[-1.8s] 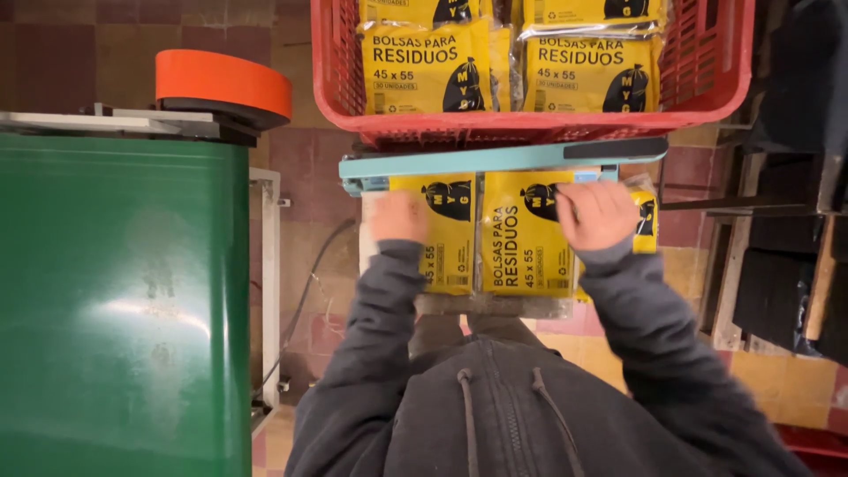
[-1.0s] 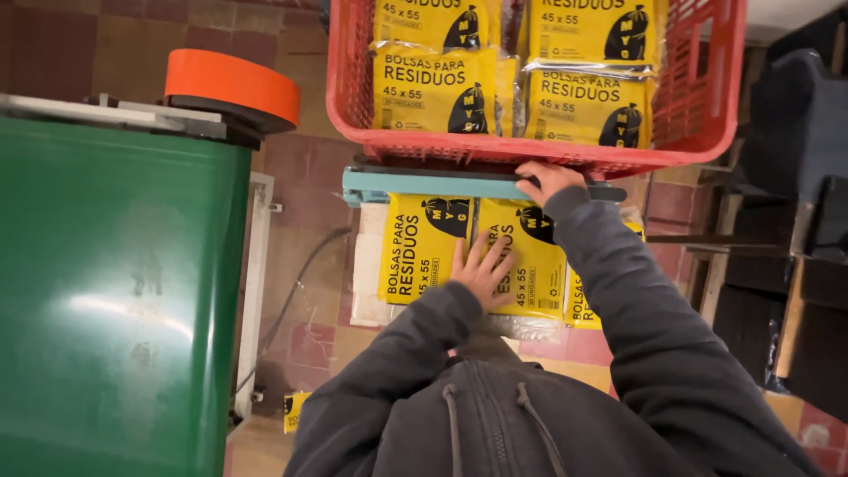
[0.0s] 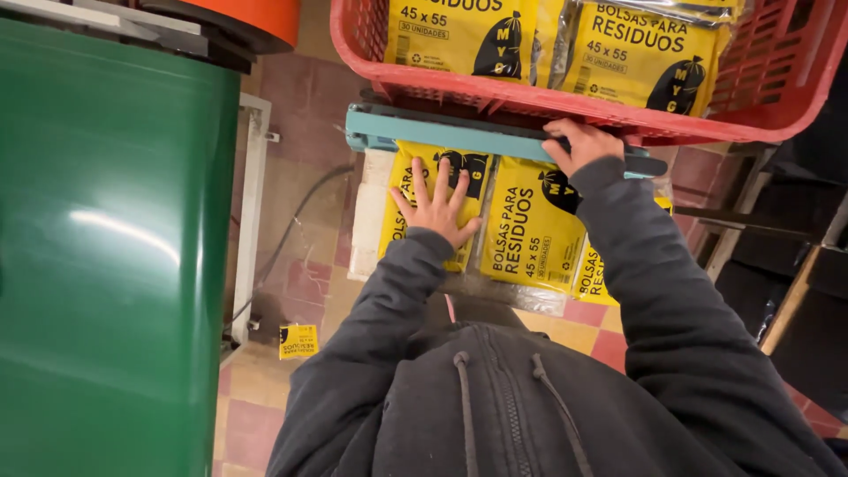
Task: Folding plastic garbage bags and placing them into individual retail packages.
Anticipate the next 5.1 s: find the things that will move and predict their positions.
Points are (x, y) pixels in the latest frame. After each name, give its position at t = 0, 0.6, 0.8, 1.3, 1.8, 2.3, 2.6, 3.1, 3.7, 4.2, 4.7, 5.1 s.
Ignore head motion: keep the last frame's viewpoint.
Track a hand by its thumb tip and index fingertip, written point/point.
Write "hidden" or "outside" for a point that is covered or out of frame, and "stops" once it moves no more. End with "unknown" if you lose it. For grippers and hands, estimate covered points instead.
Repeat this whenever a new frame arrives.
teal heat sealer: (504, 143) (504, 140) (500, 139) (508, 136) (513, 112) stops
yellow garbage bag package: (433, 207) (434, 204) (435, 202) (434, 205) (452, 208) (440, 226) (446, 254) (636, 19) hidden hidden hidden hidden
yellow garbage bag package: (537, 225) (537, 225) (535, 221) (539, 227) (540, 223) (477, 239) (453, 270) (646, 12) (302, 98) hidden hidden hidden
stack of black garbage bags: hidden (71, 234) (71, 234) (71, 234) (71, 234) (71, 234) (71, 234) (71, 234) (71, 207) (116, 219) (139, 184) (127, 217)
left hand: (479, 221)/(463, 172) (484, 218)/(468, 173) (551, 263)/(556, 214) (492, 228)/(475, 197) (424, 203)/(412, 195) (450, 219)/(432, 198) (438, 260)/(423, 226) (265, 324)/(235, 313) (182, 325)/(165, 321) (32, 343)/(46, 334) (42, 326)/(51, 319) (51, 313)/(63, 314)
right hand: (544, 142)/(550, 128) (546, 141)/(550, 127) (546, 138)/(551, 123) (551, 140)/(555, 131) (555, 225)/(592, 216) (501, 238)/(519, 215) (468, 252)/(495, 183) outside (211, 263)/(132, 257) (61, 208)/(45, 194) outside outside

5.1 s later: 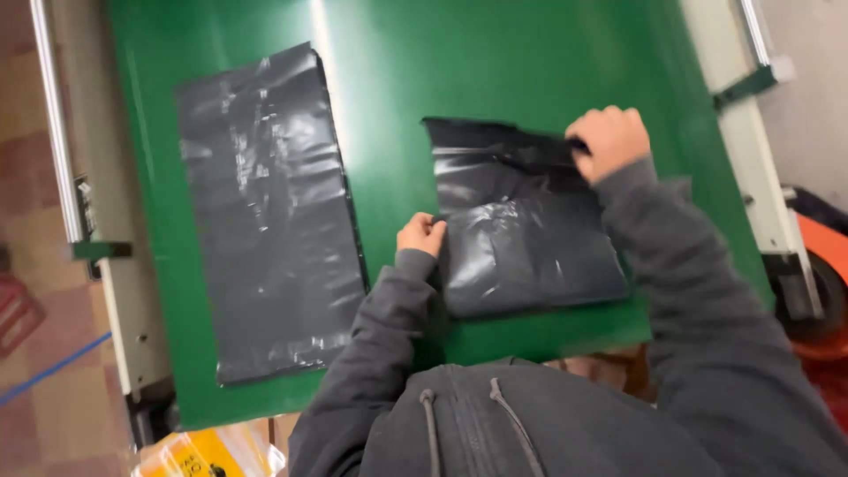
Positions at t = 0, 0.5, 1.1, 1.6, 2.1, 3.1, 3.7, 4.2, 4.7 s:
stack of black garbage bags: (523, 223) (530, 260) (519, 259) (533, 287) (549, 280) (550, 268) stops
stack of black garbage bags: (269, 216) (269, 216) (269, 216) (269, 216) (269, 216) (295, 224) (338, 233) (353, 211) (351, 246)
left hand: (443, 222)/(435, 222) (446, 209)/(445, 205) (500, 298)/(481, 236) (519, 302)/(510, 316) (487, 282)/(469, 265) (320, 375)/(319, 364) (241, 338)/(238, 329) (253, 250)/(255, 263) (264, 254)/(267, 254)
right hand: (573, 145)/(572, 132) (594, 313)/(585, 295) (546, 262)/(578, 220) (528, 358)/(521, 338) (597, 307)/(600, 300) (361, 306)/(383, 309) (436, 270)/(441, 283) (337, 130)/(338, 90) (353, 254)/(328, 243)

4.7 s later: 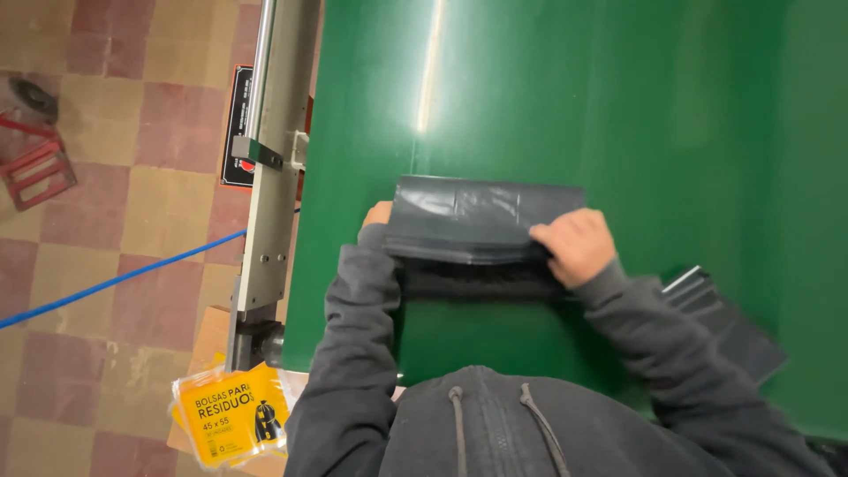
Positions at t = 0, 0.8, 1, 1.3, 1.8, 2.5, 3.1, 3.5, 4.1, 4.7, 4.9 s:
stack of black garbage bags: (485, 232) (486, 260) (498, 264) (526, 297) (553, 298) (538, 277) (551, 318) (575, 368) (488, 370) (483, 348) (492, 371)
yellow garbage bag package: (235, 415) (235, 415) (235, 415) (235, 415) (235, 415) (235, 410) (240, 382) (445, 266) (432, 266) (431, 265) (450, 305)
left hand: (408, 211)/(403, 211) (446, 331)/(430, 267) (453, 334)/(449, 323) (497, 259)/(494, 299) (512, 266)/(504, 256) (286, 391)/(277, 392) (290, 379)/(286, 374) (482, 313)/(473, 304) (493, 308)/(491, 297) (423, 328)/(412, 326) (436, 365)/(432, 362)
right hand: (553, 251)/(536, 232) (537, 246)/(576, 207) (469, 349)/(468, 298) (539, 374)/(520, 352) (597, 315)/(625, 301) (541, 286)/(549, 276) (572, 320)/(566, 295) (607, 367)/(597, 340) (506, 365)/(509, 340) (505, 291)/(508, 297) (533, 337)/(537, 346)

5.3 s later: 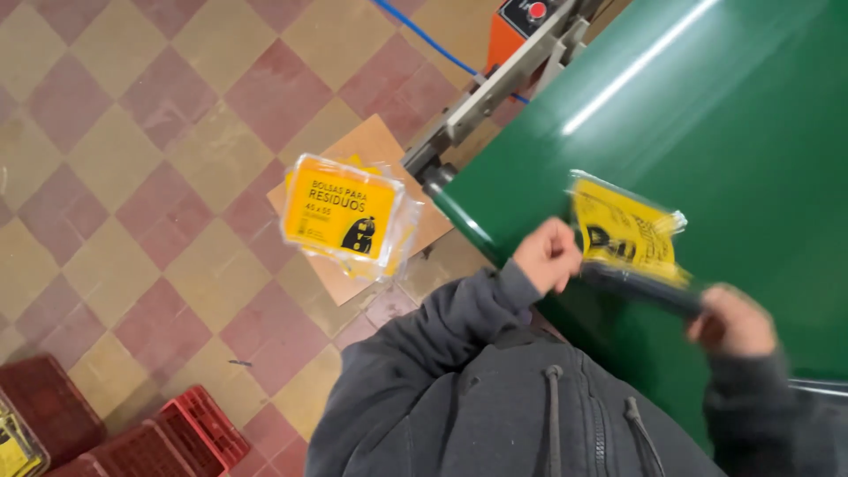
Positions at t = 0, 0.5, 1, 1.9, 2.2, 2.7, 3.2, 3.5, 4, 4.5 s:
stack of black garbage bags: (810, 438) (804, 441) (797, 444) outside (764, 472) (722, 428) (742, 419) (729, 425) outside hidden
yellow garbage bag package: (628, 236) (638, 242) (667, 255) stops
yellow garbage bag package: (342, 209) (339, 209) (348, 212) (821, 327) (840, 335) (847, 335) (833, 346) (797, 362) outside (649, 255)
left hand: (576, 265)/(567, 257) (390, 231)/(379, 224) (359, 210)/(359, 207) (754, 382)/(756, 369) (775, 385)/(776, 376) (795, 397)/(809, 398) (722, 334)/(717, 321) (696, 361)/(698, 354) (808, 290)/(803, 279) (616, 274)/(610, 259)
right hand: (715, 292)/(700, 307) (707, 311)/(698, 321) (787, 452)/(816, 435) outside outside/(756, 471) (717, 424)/(739, 407) (788, 413)/(781, 413) (762, 434)/(749, 437) outside (675, 322)/(666, 330)

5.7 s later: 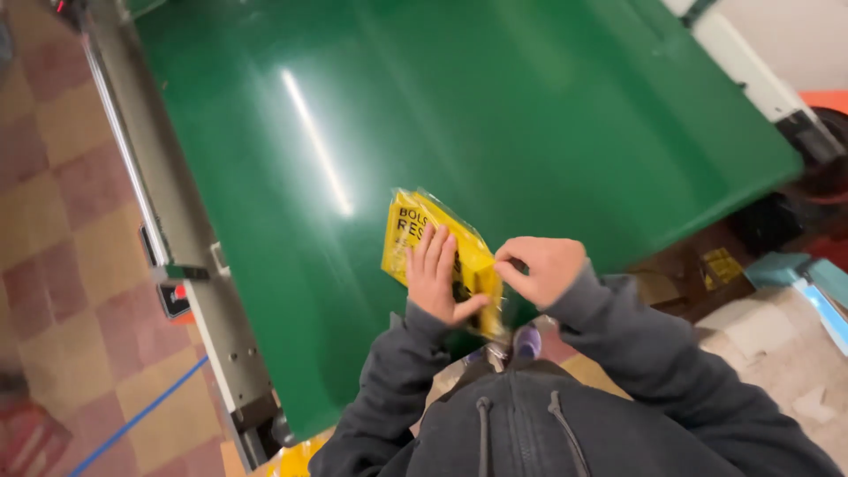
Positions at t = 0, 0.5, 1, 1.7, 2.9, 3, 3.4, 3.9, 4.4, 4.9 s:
teal heat sealer: (811, 294) (811, 294) (811, 294) (811, 294) (811, 294) (811, 294) (811, 294) outside outside outside
yellow garbage bag package: (437, 252) (638, 352) (775, 421) (755, 370) (821, 365) (823, 366) (837, 365) stops
yellow garbage bag package: (441, 258) (765, 413) (778, 436) (823, 448) outside outside outside outside outside outside
left hand: (493, 297)/(449, 236) (741, 419)/(754, 393) (776, 389)/(772, 386) (787, 312)/(774, 309) outside outside outside outside outside outside
right hand: (500, 270)/(504, 264) outside outside/(846, 459) outside outside outside outside outside outside outside

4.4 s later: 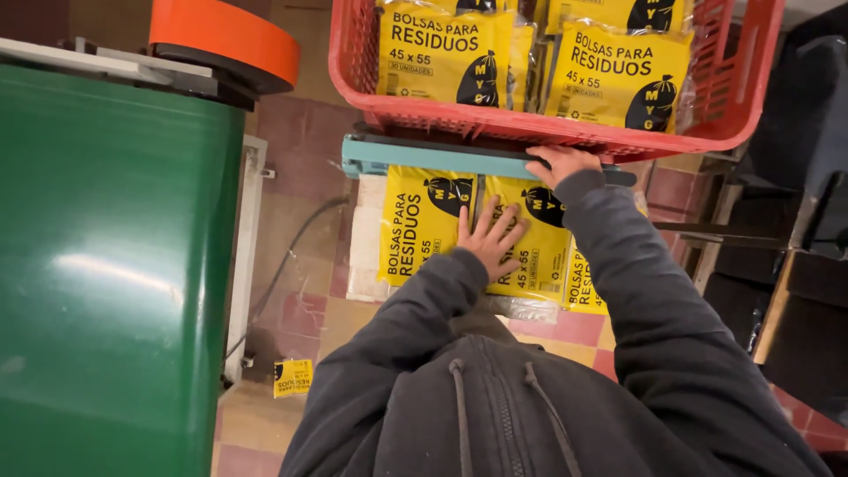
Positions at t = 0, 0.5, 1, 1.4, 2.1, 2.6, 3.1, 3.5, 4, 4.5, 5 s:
yellow garbage bag package: (427, 227) (427, 227) (427, 227) (427, 227) (427, 223) (427, 228) (435, 235) (430, 245) (425, 256) (414, 252) (411, 265)
yellow garbage bag package: (525, 240) (523, 238) (522, 237) (524, 237) (522, 236) (522, 236) (518, 242) (515, 281) (536, 269) (611, 262) (427, 270)
left hand: (519, 265)/(523, 221) (520, 298)/(522, 277) (557, 283)/(558, 222) (552, 283)/(553, 224) (472, 244)/(451, 196) (443, 231)/(403, 192) (419, 217)/(408, 208) (410, 229)/(400, 216) (409, 231)/(401, 218) (398, 232)/(393, 219) (406, 244)/(394, 225)
right hand: (528, 166)/(530, 149) (527, 164)/(532, 147) (527, 163)/(531, 148) (525, 162)/(530, 147) (524, 160)/(530, 147) (533, 169)/(537, 159) (537, 240)/(560, 237) (535, 282)/(536, 259) (559, 271)/(561, 250) (635, 259)/(636, 239) (453, 268)/(463, 234)

